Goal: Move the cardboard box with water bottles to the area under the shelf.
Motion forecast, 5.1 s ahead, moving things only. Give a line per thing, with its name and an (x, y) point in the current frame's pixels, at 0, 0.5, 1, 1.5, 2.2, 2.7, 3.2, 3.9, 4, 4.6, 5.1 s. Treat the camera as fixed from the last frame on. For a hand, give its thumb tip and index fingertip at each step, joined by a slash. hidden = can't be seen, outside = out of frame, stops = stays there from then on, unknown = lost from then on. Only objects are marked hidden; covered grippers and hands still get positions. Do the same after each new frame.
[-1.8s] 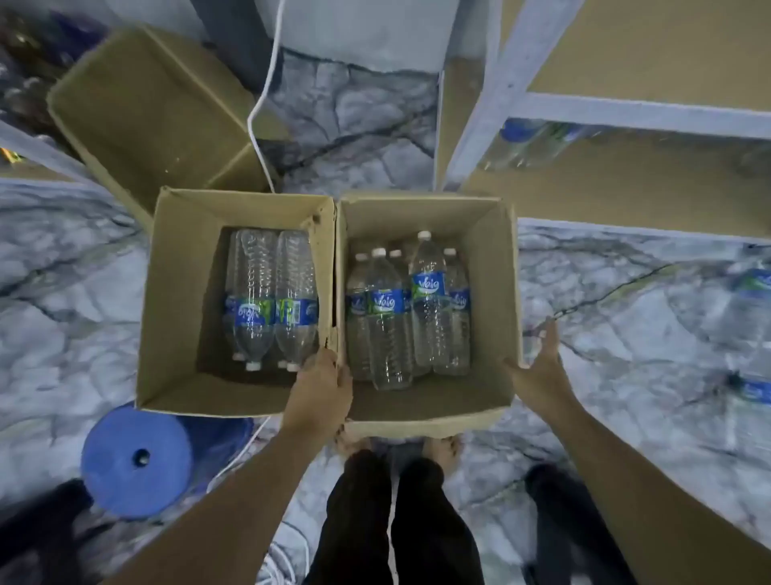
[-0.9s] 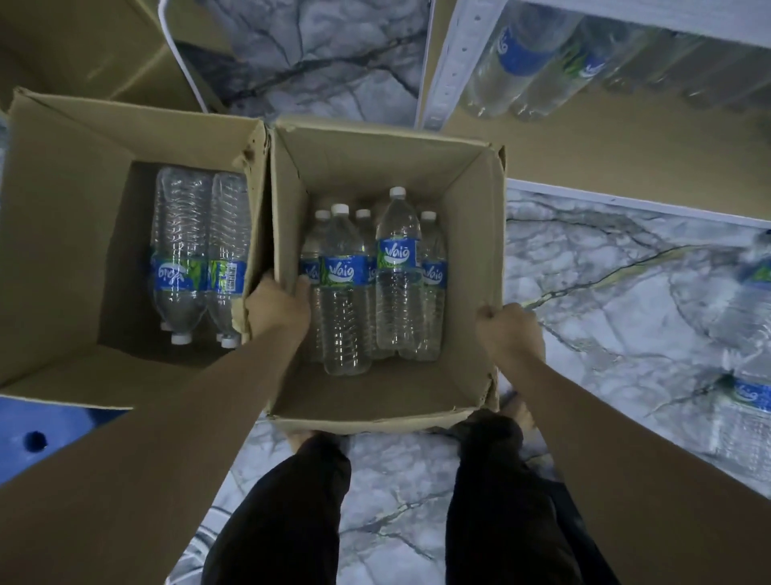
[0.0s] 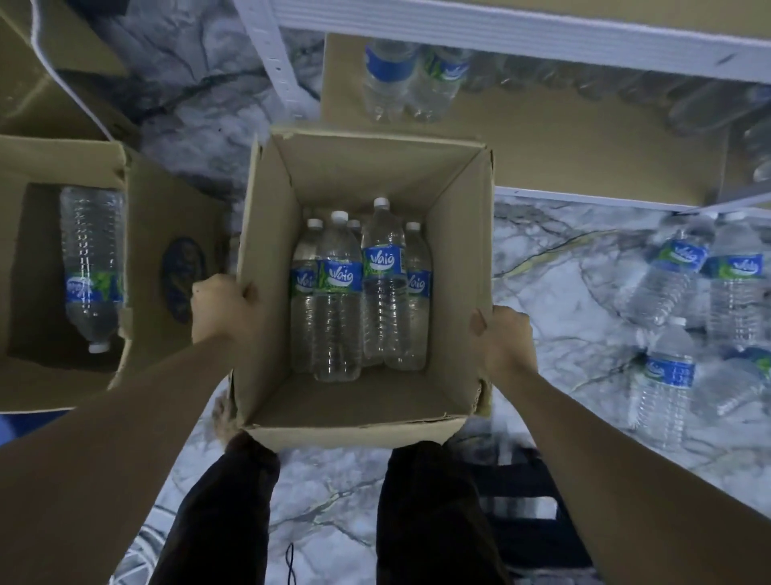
open cardboard box: (365, 287) (504, 281) (554, 281) (551, 281) (564, 281) stops
open cardboard box: (96, 275) (96, 275) (96, 275) (96, 275) (96, 275) (96, 275) (206, 277) (188, 285) (193, 288) (244, 309) (333, 291)
left hand: (247, 285)/(239, 299) (416, 273)/(404, 285) (481, 271)/(476, 288) (489, 265)/(470, 279) (307, 263)/(311, 265) outside outside outside outside outside (180, 280)/(182, 302)
right hand: (481, 311)/(481, 332) (638, 315)/(635, 337) (688, 315)/(685, 336) (685, 319)/(682, 329) (431, 290)/(427, 279) (72, 294)/(111, 275) (110, 296)/(153, 291) (156, 271)/(156, 289) (169, 272)/(165, 291) (281, 295)/(301, 318) (415, 285)/(427, 304)

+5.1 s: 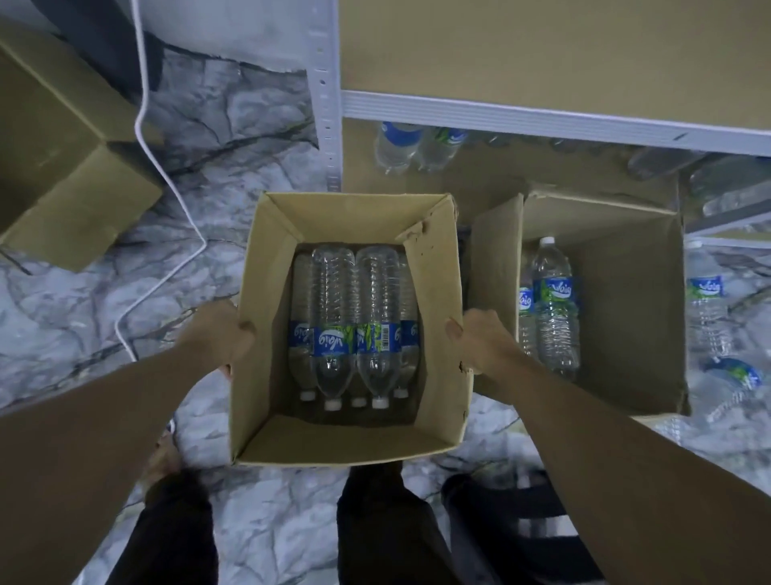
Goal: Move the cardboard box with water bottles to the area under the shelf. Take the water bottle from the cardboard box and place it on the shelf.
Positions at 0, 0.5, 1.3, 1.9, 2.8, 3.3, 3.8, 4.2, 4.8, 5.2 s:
open cardboard box: (352, 328) (376, 319) (377, 323) (391, 315) stops
water bottle with blue label: (557, 308) (557, 308) (557, 308) (557, 308) (557, 308) (557, 308) (559, 312) (553, 327) (583, 330) (697, 324)
water bottle with blue label: (525, 308) (525, 308) (525, 308) (525, 308) (525, 308) (525, 308) (518, 322) (517, 321) (534, 315) (627, 294)
left hand: (240, 325)/(241, 345) (291, 310)/(285, 330) (298, 353)/(292, 358) (434, 376)/(426, 371) (591, 334)/(580, 347) (536, 319)/(524, 327) (544, 329)/(486, 296) (552, 333)/(500, 325) (561, 336)/(522, 313) (658, 331)/(604, 296)
right hand: (449, 318)/(461, 335) (472, 308)/(481, 327) (488, 350)/(491, 354) (549, 374)/(526, 374) (643, 331)/(624, 336) (560, 330)/(560, 329) (538, 322)/(563, 312) (527, 342)/(546, 318) (560, 342)/(559, 324) (647, 336)/(689, 323)

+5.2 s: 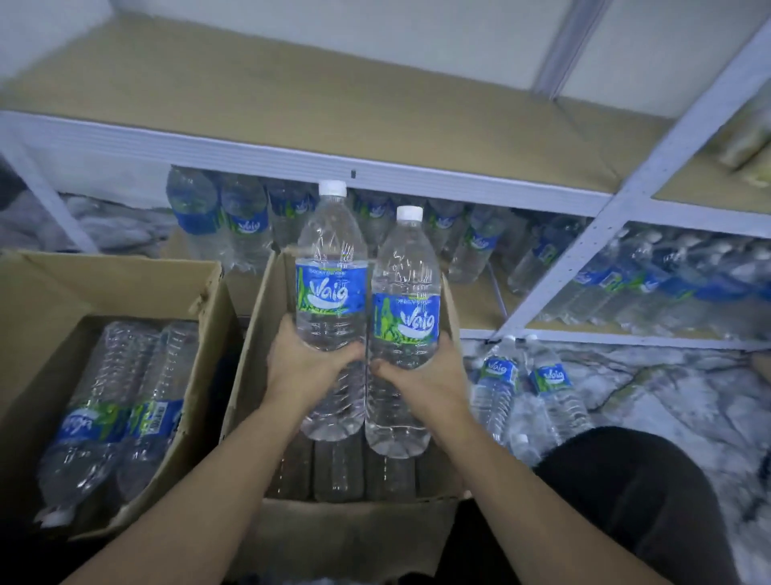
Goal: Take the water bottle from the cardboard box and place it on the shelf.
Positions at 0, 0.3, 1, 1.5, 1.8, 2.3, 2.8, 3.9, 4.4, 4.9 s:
water bottle with blue label: (404, 334) (481, 217) (593, 0) outside outside (554, 13) stops
water bottle with blue label: (331, 311) (401, 160) outside outside outside outside outside outside outside outside
left hand: (368, 348)/(322, 323) (432, 235)/(370, 196) (554, 16)/outside outside (503, 11)/outside (483, 18)/outside (491, 19)/outside (504, 39)/outside (485, 75)/(460, 21) (484, 81)/(460, 26)
right hand: (376, 367)/(413, 344) (428, 264)/(486, 223) (539, 36)/outside (530, 12)/outside (527, 20)/(570, 1) (517, 43)/(559, 24) (514, 44)/(552, 34) (517, 119)/(527, 120) stops

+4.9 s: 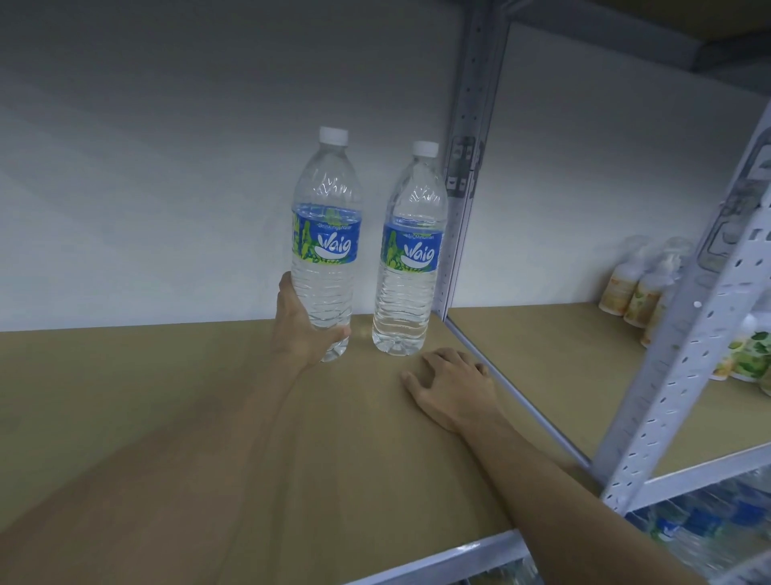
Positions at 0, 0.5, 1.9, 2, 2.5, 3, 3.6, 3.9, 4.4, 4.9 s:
water bottle with blue label: hidden hidden outside outside outside outside outside hidden hidden (130, 283)
left hand: (350, 332)/(303, 277) (331, 358)/(289, 308) outside outside outside outside outside unknown
right hand: (405, 371)/(423, 357) (413, 367)/(429, 358) outside outside outside outside outside unknown

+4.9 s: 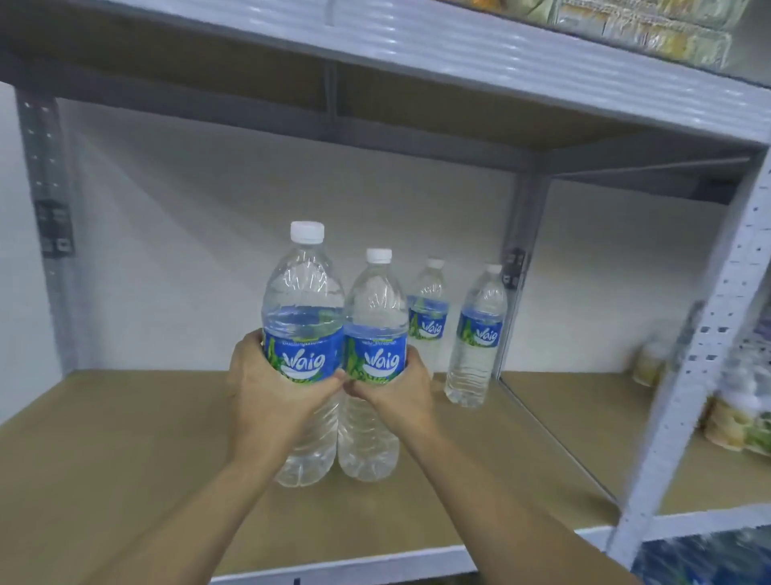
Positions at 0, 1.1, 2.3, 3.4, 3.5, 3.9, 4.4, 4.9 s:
water bottle with blue label: (373, 365) (377, 321) stops
water bottle with blue label: (302, 355) (281, 329) (312, 312) (303, 317) (303, 317) (302, 316) (312, 329) (312, 329)
left hand: (345, 375)/(286, 340) (316, 363)/(268, 337) (334, 335)/(294, 312) (329, 340)/(296, 315) (328, 341)/(294, 314) (328, 342)/(292, 312) (298, 378)/(265, 336) (220, 539)/(221, 500)
right hand: (343, 386)/(381, 351) (342, 344)/(373, 325) (356, 419)/(371, 409) (356, 420)/(370, 411) (356, 419)/(370, 411) (355, 419)/(370, 412) (355, 418)/(372, 412) (329, 478)/(343, 466)

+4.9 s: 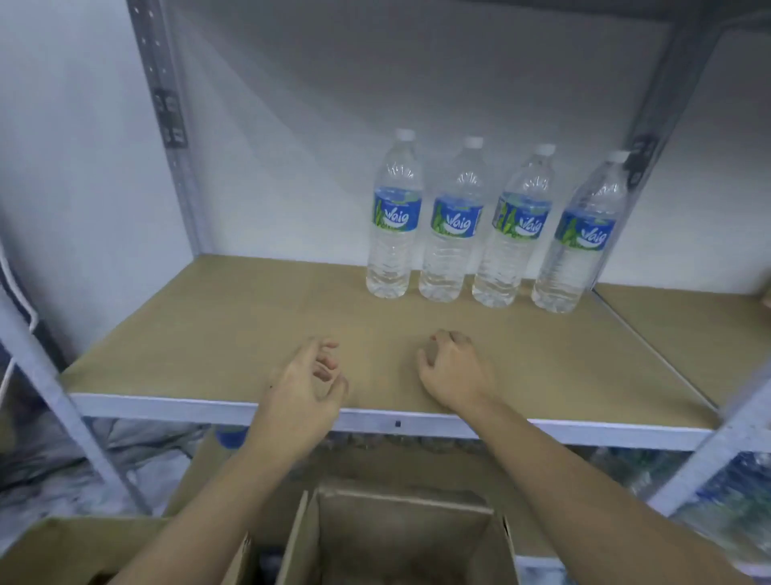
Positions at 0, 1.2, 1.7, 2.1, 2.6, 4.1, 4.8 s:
water bottle with blue label: hidden outside outside outside (317, 431) (335, 207) (330, 207)
left hand: (342, 377)/(341, 349) outside outside outside (249, 429)/(248, 387) (344, 334)/(303, 306) (342, 333)/(302, 305)
right hand: (424, 350)/(434, 344) outside outside outside (282, 495)/(328, 421) (313, 231)/(347, 205) (307, 231)/(341, 205)

